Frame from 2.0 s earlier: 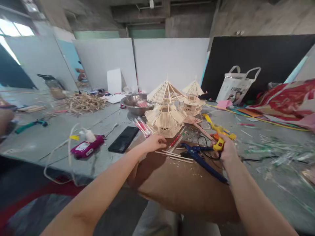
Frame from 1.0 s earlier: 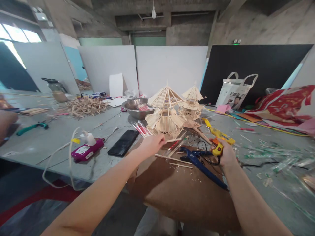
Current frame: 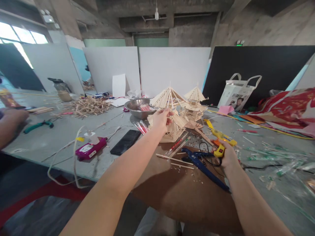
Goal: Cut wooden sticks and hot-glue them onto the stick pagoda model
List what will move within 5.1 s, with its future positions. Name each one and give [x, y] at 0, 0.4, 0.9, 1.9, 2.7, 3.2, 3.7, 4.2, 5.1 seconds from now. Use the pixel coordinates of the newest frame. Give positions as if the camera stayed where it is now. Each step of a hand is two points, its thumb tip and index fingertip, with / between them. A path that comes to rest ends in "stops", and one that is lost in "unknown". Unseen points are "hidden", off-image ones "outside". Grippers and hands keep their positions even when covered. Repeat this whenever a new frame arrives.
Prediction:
short wooden stick: [169, 105] [171, 103] [171, 103] [168, 103] [168, 102] [168, 102] [168, 102] [168, 102] [189, 145]
left hand: [170, 108]/[169, 111] [170, 108]/[169, 109] [169, 107]/[169, 108] [167, 108]/[167, 109] [167, 106]/[167, 107] [167, 107]/[167, 108] [168, 107]/[168, 107] [167, 107]/[167, 108] [184, 147]/[184, 148]

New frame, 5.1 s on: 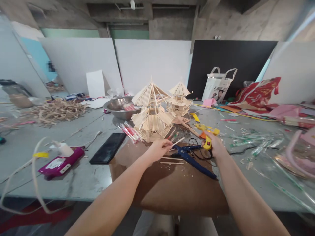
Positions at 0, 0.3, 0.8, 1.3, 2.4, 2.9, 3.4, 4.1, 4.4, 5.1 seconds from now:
yellow hot glue gun: [208, 136] [206, 137] [211, 133] [212, 132] [211, 131] [211, 130] [211, 132] [207, 137] stops
short wooden stick: [177, 142] [172, 144] [197, 134] hidden hidden hidden hidden [159, 144] [156, 150] [156, 150]
left hand: [172, 146]/[172, 146] [170, 148]/[169, 149] [193, 137]/[198, 135] [185, 131]/[184, 129] [186, 128]/[185, 128] [189, 129]/[188, 129] [189, 131]/[188, 130] [156, 149]/[156, 150] [156, 141]/[156, 142] [162, 147]/[165, 148]
right hand: [204, 131]/[205, 133] [203, 130]/[203, 133] [211, 129]/[210, 130] [212, 128]/[211, 129] [210, 128]/[209, 129] [210, 127]/[209, 129] [211, 128]/[209, 129] [204, 131]/[204, 133] stops

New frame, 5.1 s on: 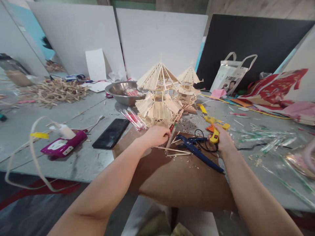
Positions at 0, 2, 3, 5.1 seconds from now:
yellow hot glue gun: [216, 130] [194, 110] [214, 125] [214, 125]
blue-handled cutter: [194, 149] [194, 149] [194, 149] [207, 121]
long wooden stick: [171, 149] [169, 133] [174, 124] [157, 89]
left hand: [166, 136]/[169, 138] [166, 139]/[161, 140] [167, 129]/[165, 132] [159, 101]/[160, 104]
right hand: [213, 124]/[212, 125] [192, 109]/[192, 108] [204, 116]/[208, 119] [203, 132]/[201, 130]

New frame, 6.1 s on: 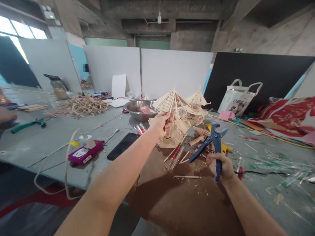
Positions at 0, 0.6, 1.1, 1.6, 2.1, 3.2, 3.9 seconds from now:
blue-handled cutter: [214, 142] [213, 142] [213, 141] [212, 141] [212, 141] [194, 150] [193, 151]
long wooden stick: [172, 108] [172, 107] [171, 107] [172, 107] [171, 107] [194, 138] [193, 139]
left hand: [171, 114]/[174, 115] [170, 114]/[171, 114] [169, 114]/[171, 114] [169, 114]/[172, 115] [169, 114]/[171, 115] [186, 146]/[187, 147] [185, 147]/[186, 152]
right hand: [211, 154]/[207, 147] [210, 155]/[205, 146] [210, 155]/[206, 147] [210, 155]/[205, 147] [210, 155]/[203, 148] [199, 162]/[195, 145] [198, 163]/[195, 146]

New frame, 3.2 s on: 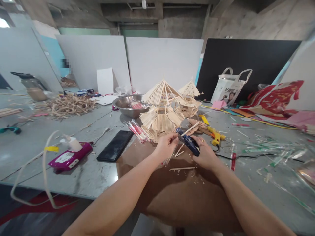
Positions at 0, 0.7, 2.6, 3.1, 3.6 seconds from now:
right hand: [194, 154]/[189, 137] [193, 155]/[189, 139] [192, 155]/[190, 146] [191, 153]/[190, 145] [192, 155]/[191, 151]

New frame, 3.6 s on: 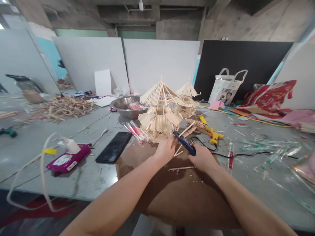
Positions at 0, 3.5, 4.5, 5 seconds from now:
blue-handled cutter: [184, 142] [190, 138] stops
left hand: [177, 140]/[178, 142] outside [180, 156]/[178, 153] [178, 152]/[176, 152]
right hand: [191, 155]/[190, 151] [193, 148]/[197, 138] stops

